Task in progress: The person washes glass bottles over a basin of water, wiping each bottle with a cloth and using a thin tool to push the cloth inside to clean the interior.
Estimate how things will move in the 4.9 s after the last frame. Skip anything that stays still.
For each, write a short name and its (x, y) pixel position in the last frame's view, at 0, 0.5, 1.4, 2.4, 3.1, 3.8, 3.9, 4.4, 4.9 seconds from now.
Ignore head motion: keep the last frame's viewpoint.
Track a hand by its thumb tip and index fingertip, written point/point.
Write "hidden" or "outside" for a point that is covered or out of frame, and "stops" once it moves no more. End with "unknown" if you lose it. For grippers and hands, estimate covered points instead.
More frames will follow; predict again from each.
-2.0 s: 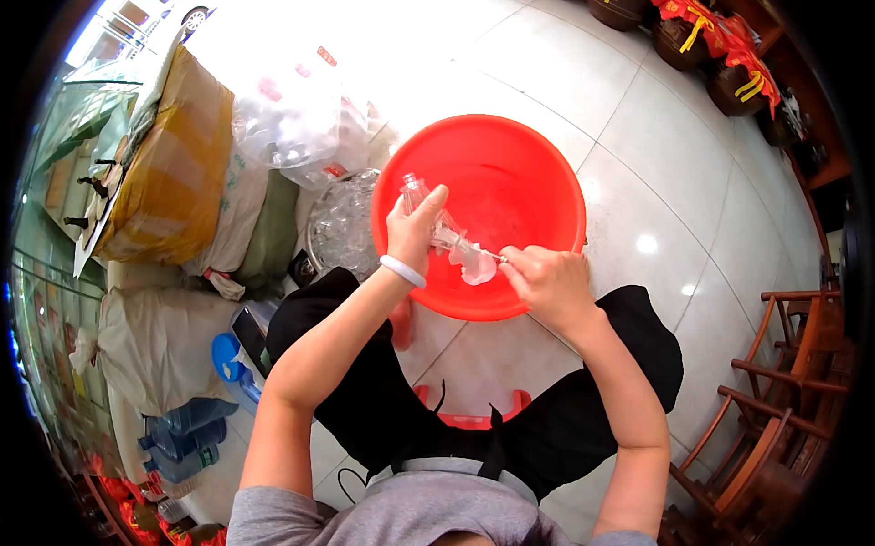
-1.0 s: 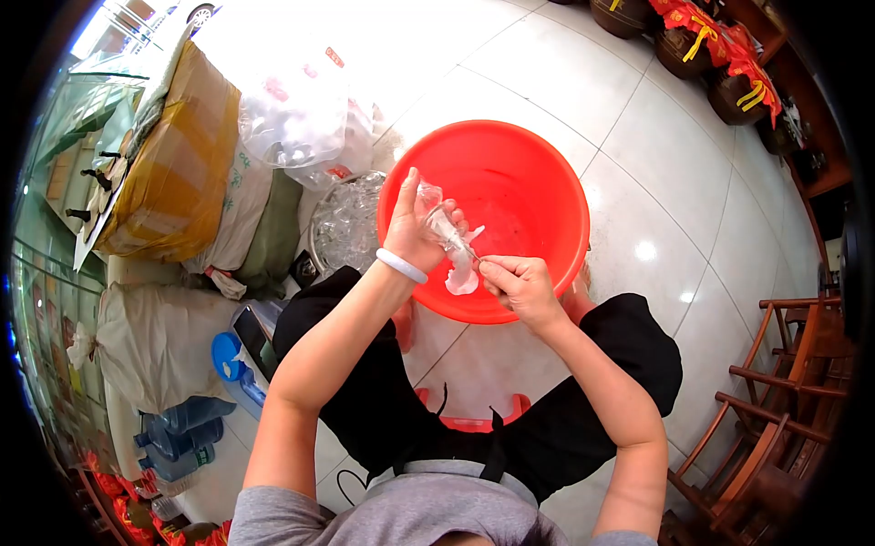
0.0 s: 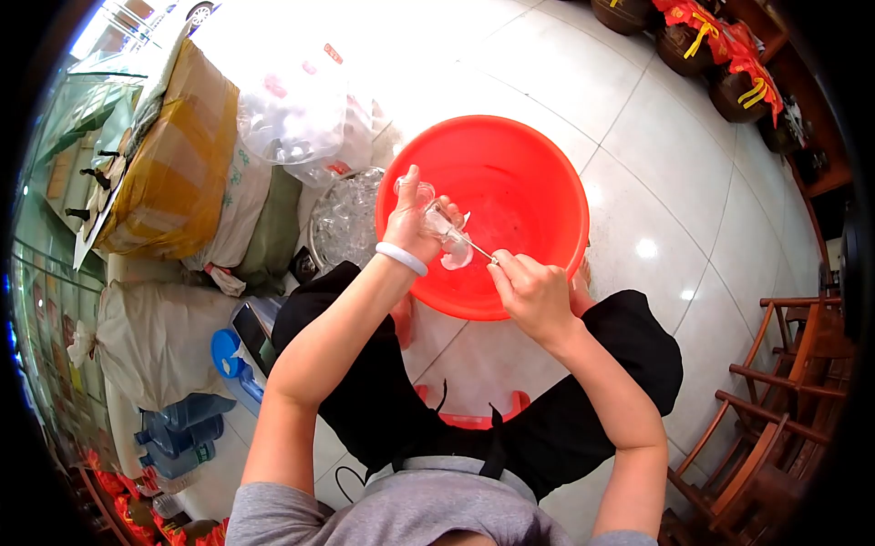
small clear glass bottles: (431, 212) (449, 231) (448, 224) (425, 213) (439, 219) (440, 216) (435, 210) (439, 221) (418, 197)
white cloth: (455, 248) (474, 273) (465, 270) (451, 254) (466, 268) (459, 260) (456, 246) (460, 266) (444, 236)
thin metal tool: (485, 255) (486, 269) (480, 258) (489, 255) (484, 266) (479, 253) (476, 245) (479, 256) (464, 239)
left hand: (409, 167)/(424, 194) (441, 190)/(448, 217) (433, 175)/(447, 209) (401, 166)/(419, 197) (420, 175)/(435, 203) (423, 172)/(440, 196) (416, 167)/(434, 189) (436, 179)/(440, 199) (403, 159)/(423, 184)
right hand: (495, 270)/(501, 265) (493, 277)/(493, 274) (483, 267)/(476, 277) (506, 269)/(506, 265) (484, 275)/(479, 271) (483, 260)/(473, 268) (480, 254)/(471, 256) (481, 261)/(485, 263) (463, 244)/(459, 242)

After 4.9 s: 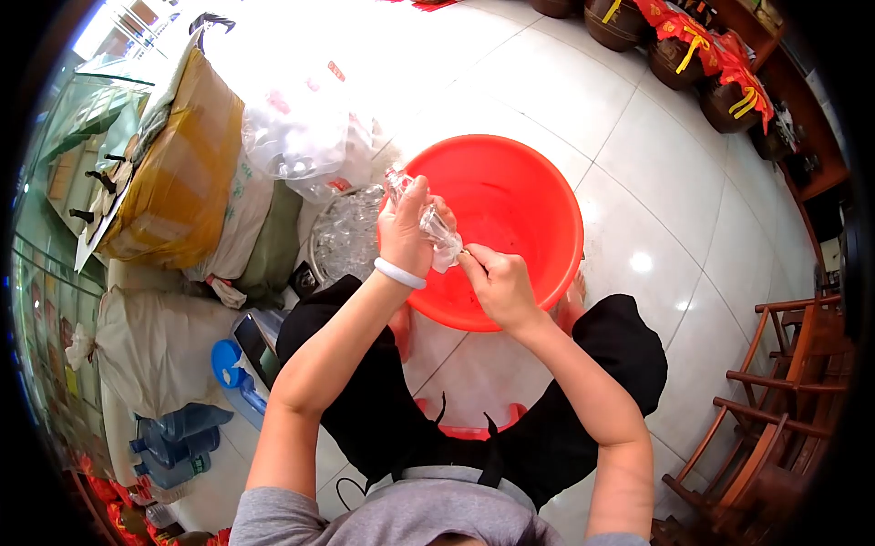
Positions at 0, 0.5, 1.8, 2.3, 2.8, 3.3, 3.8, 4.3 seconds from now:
small clear glass bottles: (422, 212) (420, 208) (410, 224) (418, 222) (433, 244) (428, 244) (423, 237) (422, 226)
white cloth: (446, 248) (435, 270) (435, 279) (441, 289) (467, 274) (453, 274) (440, 293) (444, 292)
thin metal tool: (465, 251) (462, 264) hidden hidden hidden hidden (460, 282) (463, 272)
left hand: (409, 176)/(426, 199) (391, 169)/(428, 188) (391, 183)/(428, 207) (403, 183)/(427, 206) (404, 196)/(447, 222) (409, 198)/(446, 224) (400, 181)/(438, 233) (395, 177)/(433, 203)
right hand: (464, 256)/(460, 255) (462, 259)/(451, 277) (453, 280)/(454, 293) (457, 268)/(456, 275) (461, 272)/(456, 256) (460, 277)/(457, 265) (455, 294)/(459, 292) (459, 283)/(456, 293)

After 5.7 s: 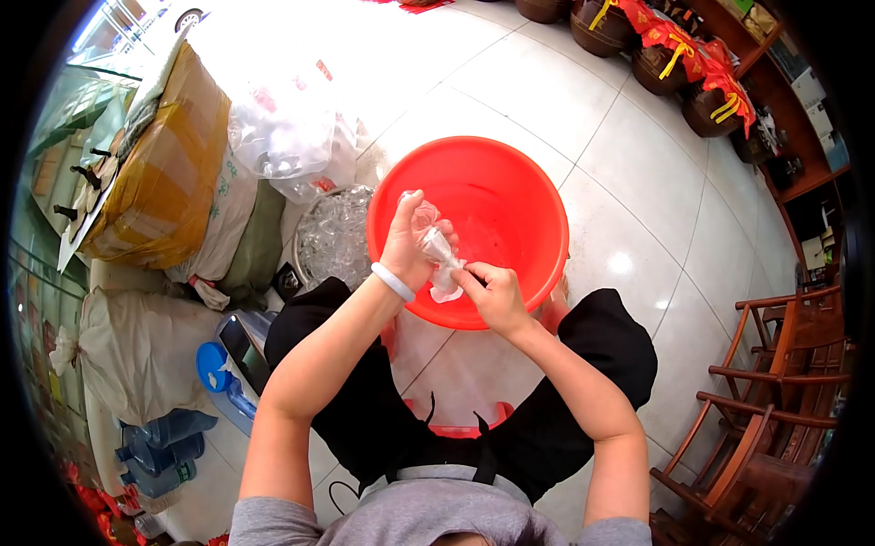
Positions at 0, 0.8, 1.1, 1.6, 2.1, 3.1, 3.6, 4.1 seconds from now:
small clear glass bottles: (429, 233) (434, 236) (438, 238) (443, 244) (446, 246) stops
white cloth: (446, 277) (446, 287) (448, 289) (447, 292) stops
thin metal tool: (465, 270) (466, 285) (467, 286) (465, 291) stops
left hand: (417, 192)/(433, 216) (436, 196)/(441, 216) (438, 197)/(443, 219) (446, 206)/(449, 225) (449, 210)/(451, 229) (457, 217)/(454, 236) stops
right hand: (457, 273)/(458, 276) (455, 287)/(454, 289) (455, 289)/(455, 292) (455, 295)/(456, 298) (455, 296)/(456, 300) stops

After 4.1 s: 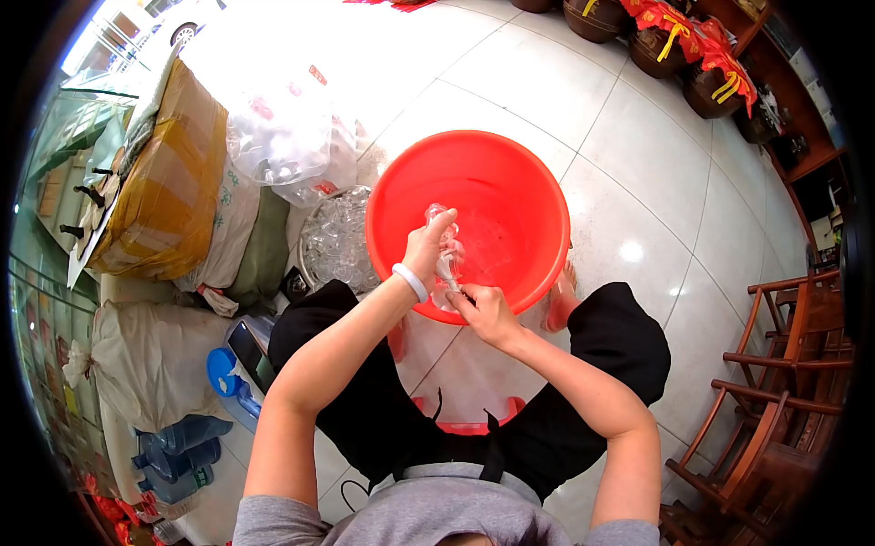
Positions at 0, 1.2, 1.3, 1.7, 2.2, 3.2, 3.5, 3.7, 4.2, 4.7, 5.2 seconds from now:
small clear glass bottles: (444, 247) (436, 244) (436, 243) (444, 232) (439, 239) (448, 249) (457, 256) (461, 246) (445, 246) (436, 222) (425, 234)
white cloth: (446, 293) (441, 286) (441, 289) (442, 294) (444, 292) (448, 304) (449, 310) (454, 302) (484, 268) (452, 292) (439, 272)
thin metal tool: (462, 292) (462, 289) (459, 285) (463, 274) (459, 277) (464, 286) (468, 293) (474, 283) (469, 285) (467, 262) (456, 273)
left hand: (450, 211)/(451, 231) (432, 201)/(439, 223) (436, 200)/(441, 224) (436, 187)/(444, 214) (434, 193)/(442, 221) (450, 208)/(453, 234) (465, 220)/(463, 242) (462, 205)/(465, 230) (452, 205)/(452, 226) (417, 182)/(447, 206) (414, 187)/(430, 220)
right hand: (450, 295)/(455, 303) (449, 297)/(455, 292) (447, 294)/(455, 299) (459, 273)/(464, 299) (455, 282)/(459, 297) (460, 288)/(462, 313) (464, 294)/(468, 319) (470, 284)/(470, 311) (464, 289)/(473, 291) (465, 261)/(468, 284) (447, 278)/(455, 280)

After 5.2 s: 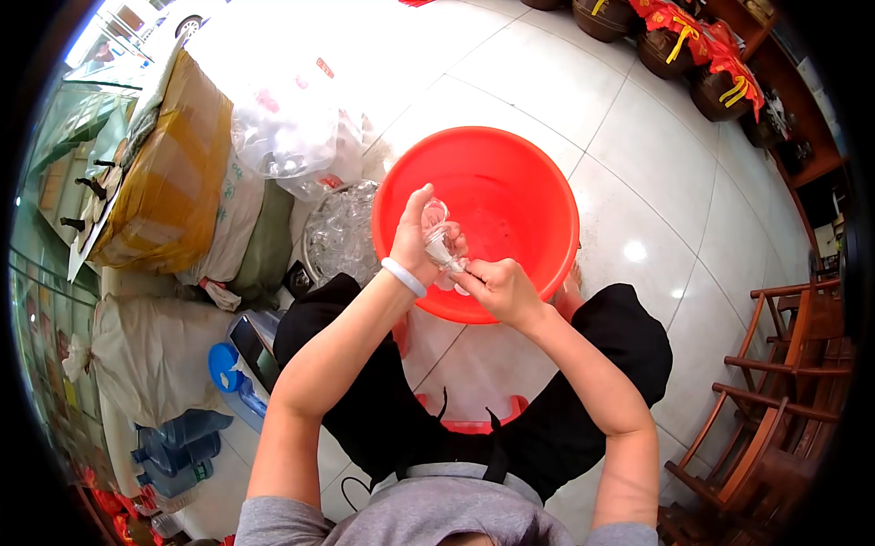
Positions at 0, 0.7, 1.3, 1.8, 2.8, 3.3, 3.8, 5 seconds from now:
small clear glass bottles: (436, 231) (429, 227) (417, 216) (406, 213) (391, 211) (402, 223) (400, 215) (410, 212)
white cloth: (448, 270) (450, 274) (440, 289) (436, 267) (417, 255) (429, 269) stops
thin metal tool: (466, 272) (463, 270) (451, 259) (453, 255) (450, 251) (453, 263) (442, 257) (446, 256)
left hand: (425, 183)/(441, 217) (412, 175)/(440, 209) (390, 173)/(433, 199) (379, 172)/(415, 199) (357, 170)/(385, 198) (380, 182)/(402, 217) (375, 175)/(410, 200) (382, 171)/(416, 202)
right hand: (457, 276)/(464, 278) (452, 278)/(464, 284) (452, 259)/(463, 292) (459, 261)/(457, 250) (455, 266)/(455, 256) (453, 270)/(466, 275) (438, 265)/(433, 276) (439, 262)/(434, 271)

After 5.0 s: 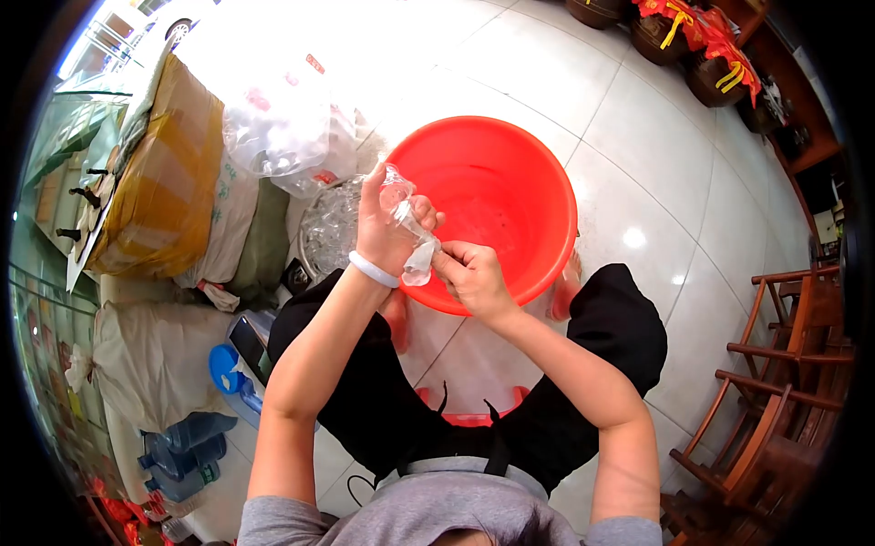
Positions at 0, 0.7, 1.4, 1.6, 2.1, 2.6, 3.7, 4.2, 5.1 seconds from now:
small clear glass bottles: (402, 205) (406, 205) (411, 216) (414, 226) (411, 221) (413, 227) (433, 241) (435, 243) (439, 245)
white cloth: (418, 259) (424, 264) (430, 272) (431, 273) (433, 275) (430, 281) (446, 288) stops
thin metal tool: (440, 248) (446, 250) (444, 252) (446, 254) (445, 255) (440, 262) (458, 273) stops
left hand: (372, 165)/(407, 194) (381, 164)/(420, 191) (394, 169)/(424, 200) (399, 177)/(420, 209) (393, 172)/(426, 198) (398, 177)/(422, 211) (427, 195)/(438, 232) (430, 197)/(438, 232) (438, 203)/(440, 234)
right hand: (433, 255)/(428, 264) (440, 256)/(433, 268) (444, 257)/(442, 275) (442, 260)/(452, 269) (446, 256)/(454, 280) (442, 264)/(454, 286) (457, 278)/(471, 288) (455, 277)/(469, 292) (453, 280)/(463, 299)

